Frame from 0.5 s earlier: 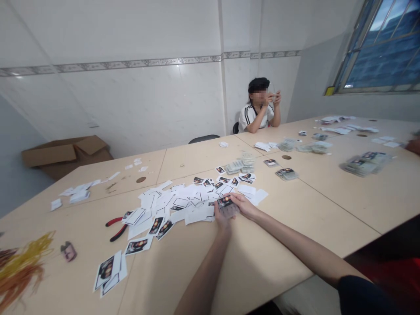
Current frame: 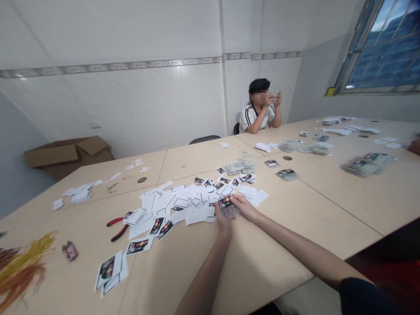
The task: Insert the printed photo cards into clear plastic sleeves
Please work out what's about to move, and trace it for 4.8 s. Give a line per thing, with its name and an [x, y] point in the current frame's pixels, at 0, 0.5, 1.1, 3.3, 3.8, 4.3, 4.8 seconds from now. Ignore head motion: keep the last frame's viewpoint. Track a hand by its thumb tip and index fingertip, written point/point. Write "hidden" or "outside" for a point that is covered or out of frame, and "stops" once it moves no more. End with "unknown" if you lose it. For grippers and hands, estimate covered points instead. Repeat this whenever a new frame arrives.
right hand: [230, 198]/[224, 200] [227, 204]/[226, 202] [230, 200]/[227, 204] [230, 198]/[233, 205] [233, 196]/[232, 206] [233, 194]/[229, 205] [229, 198]/[226, 205]

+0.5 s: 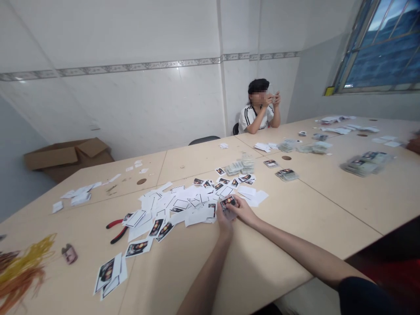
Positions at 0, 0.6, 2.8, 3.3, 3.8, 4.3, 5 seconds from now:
right hand: [226, 205]/[226, 203] [229, 201]/[227, 205] [229, 199]/[233, 205] [232, 196]/[231, 206] [233, 195]/[229, 206] [229, 199]/[226, 206] [226, 205]/[228, 207]

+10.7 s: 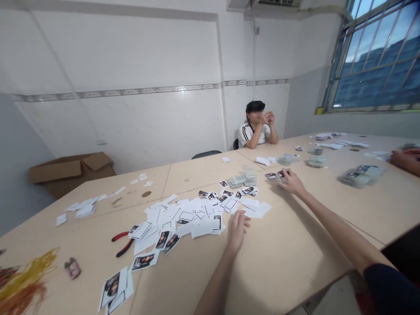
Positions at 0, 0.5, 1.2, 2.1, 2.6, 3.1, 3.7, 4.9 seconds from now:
photo card in clear sleeve: [282, 175] [286, 185] stops
empty clear plastic sleeve: hidden hidden [234, 183] [234, 212] [232, 217] [237, 221] [242, 228] [242, 228]
left hand: [243, 215]/[247, 213] [243, 216]/[249, 218] [242, 217]/[248, 218] [224, 214]/[220, 212] [225, 217]/[218, 212] [234, 224]/[234, 213] [237, 225]/[239, 219] [233, 222]/[236, 218]
right hand: [279, 185]/[281, 173] [263, 179]/[261, 172] [236, 178]/[234, 176] [239, 215]/[235, 210] [239, 230]/[233, 229] [242, 207]/[238, 208] [238, 197]/[235, 196] [230, 198]/[228, 192]

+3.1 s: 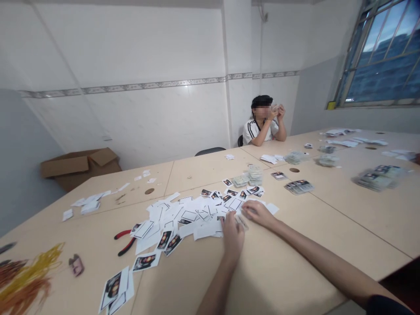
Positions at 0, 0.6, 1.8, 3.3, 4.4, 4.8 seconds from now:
empty clear plastic sleeve: [241, 223] [247, 231] stops
printed photo card: hidden [232, 194] [232, 192] [230, 208] [232, 215] [234, 214]
left hand: [238, 225]/[238, 213] [241, 226]/[243, 220] [237, 223]/[240, 219] [233, 222]/[232, 210] [230, 220]/[229, 212] [231, 219]/[231, 212]
right hand: [246, 208]/[242, 208] [242, 196]/[239, 195] [233, 197]/[232, 191] [238, 214]/[235, 211] [235, 220]/[233, 214] [237, 214]/[237, 214]

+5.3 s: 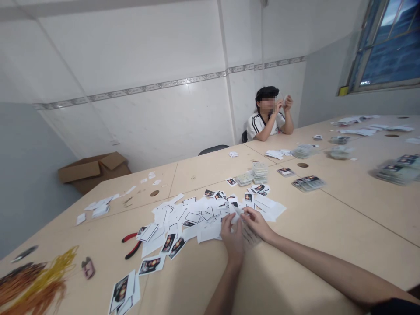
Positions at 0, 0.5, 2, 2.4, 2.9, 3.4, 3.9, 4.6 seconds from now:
printed photo card: [237, 215] [237, 216] [243, 213] [244, 210] [249, 206] [251, 203] [250, 204] [247, 210]
left hand: [238, 220]/[236, 214] [238, 222]/[237, 213] [239, 224]/[239, 214] [239, 224]/[241, 215] [240, 226]/[243, 216] [243, 227]/[247, 217] [248, 226]/[244, 216] [243, 223]/[241, 212]
right hand: [242, 215]/[244, 218] [242, 215]/[241, 218] [248, 208]/[251, 212] [252, 205]/[253, 209] [255, 200]/[254, 200] [257, 197]/[257, 196] [255, 200]/[253, 199] [250, 207]/[251, 207]

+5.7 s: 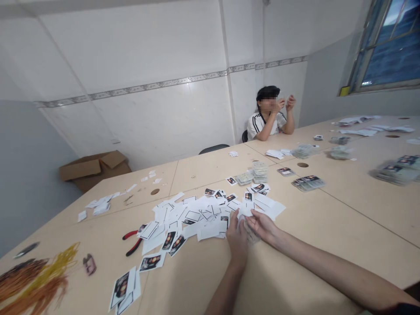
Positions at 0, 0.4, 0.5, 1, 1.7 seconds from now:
printed photo card: [246, 213] [248, 211] [250, 208] [253, 199] [249, 205]
white backing paper: [241, 217] [242, 216] [239, 216] [218, 215] hidden
left hand: [242, 222]/[238, 211] [242, 222]/[239, 211] [239, 221]/[235, 210] [220, 219]/[216, 206] [231, 218]/[232, 213]
right hand: [249, 211]/[253, 211] [253, 209]/[256, 208] [257, 206]/[259, 204] [258, 199]/[257, 201] [251, 206]/[252, 203]

